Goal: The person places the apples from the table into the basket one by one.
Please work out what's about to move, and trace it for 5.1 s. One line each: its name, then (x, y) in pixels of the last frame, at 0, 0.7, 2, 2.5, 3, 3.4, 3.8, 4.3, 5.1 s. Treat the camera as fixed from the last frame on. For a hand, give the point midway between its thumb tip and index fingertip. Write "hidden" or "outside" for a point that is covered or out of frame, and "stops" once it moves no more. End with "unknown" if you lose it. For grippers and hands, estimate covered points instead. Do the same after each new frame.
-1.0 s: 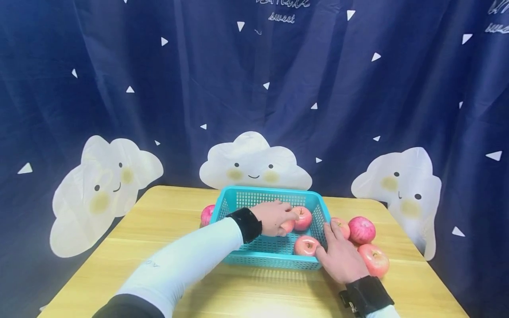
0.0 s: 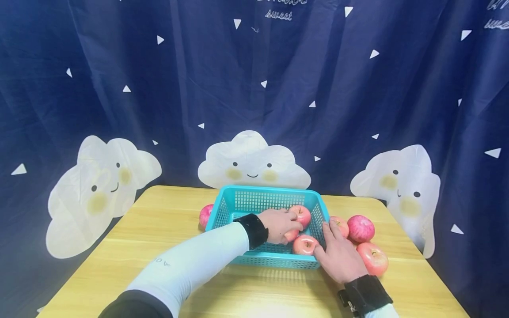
left hand: (294, 237) (294, 237) (277, 229) (261, 219) (243, 206) (223, 204) (213, 204) (213, 209) (216, 213)

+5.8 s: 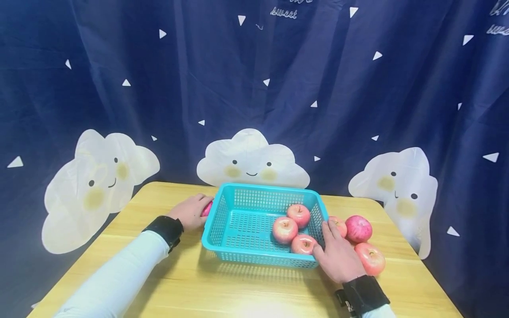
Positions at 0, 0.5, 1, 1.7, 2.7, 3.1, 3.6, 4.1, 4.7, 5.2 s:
deep pink apple: (206, 209) (204, 200) (210, 191) (242, 185) (272, 204) (274, 209) (272, 213) (273, 213) (271, 213) (269, 212)
left hand: (210, 209) (206, 199) (212, 191) (245, 185) (275, 207) (276, 213) (274, 216) (276, 216) (274, 215) (260, 206)

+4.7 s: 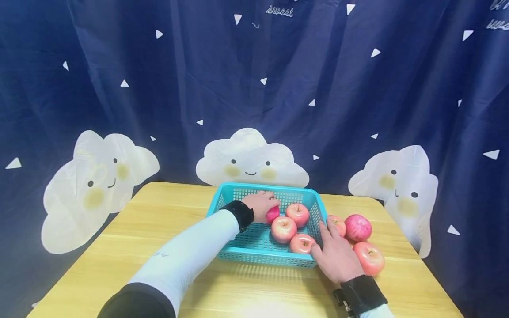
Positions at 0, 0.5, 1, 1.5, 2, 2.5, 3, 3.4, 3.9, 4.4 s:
left hand: (273, 214) (259, 206) (236, 210) (225, 221) (226, 225) stops
right hand: (317, 233) (317, 232) (317, 232) (317, 232) (318, 232) (318, 232) (316, 231) (315, 229) (340, 232) (328, 238)

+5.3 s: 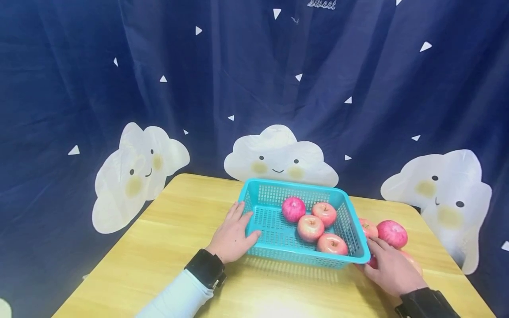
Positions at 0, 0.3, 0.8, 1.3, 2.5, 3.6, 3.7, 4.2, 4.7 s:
deep pink apple: (371, 261) (372, 260) (377, 252) (385, 241) (326, 228) (302, 237) (301, 237) (297, 237) (293, 238)
right hand: (358, 254) (358, 255) (371, 252) (379, 240) (320, 224) (296, 237) (295, 236) (290, 235) (288, 237)

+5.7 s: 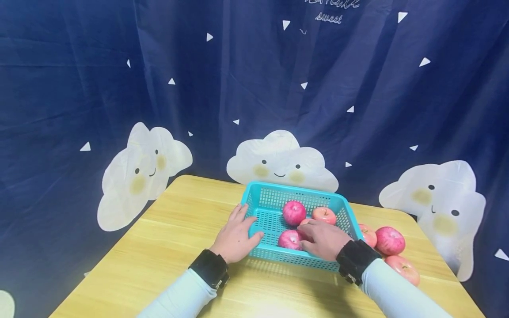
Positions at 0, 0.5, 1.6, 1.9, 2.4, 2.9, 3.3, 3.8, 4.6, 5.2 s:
pale red apple: (403, 271) (403, 271) (403, 271) (403, 271) (403, 271) (394, 271) (394, 272) (387, 267) (372, 227) (330, 207)
right hand: (299, 241) (316, 235) (376, 253) (380, 256) (381, 261) (383, 263) (383, 264) (379, 259) (369, 225) (323, 208)

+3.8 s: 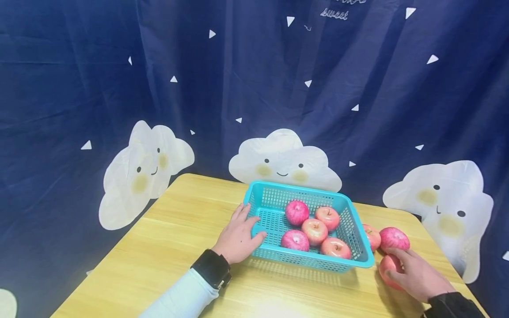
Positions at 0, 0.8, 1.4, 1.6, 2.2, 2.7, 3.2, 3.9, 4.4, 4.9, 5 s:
pale red apple: (394, 272) (380, 231) (335, 210) (320, 209) (294, 213) (286, 214) (282, 219) (282, 224) stops
right hand: (383, 260) (373, 226) (327, 209) (311, 208) (286, 211) (275, 212) (272, 219) (273, 225) (283, 218) (315, 210) (319, 209)

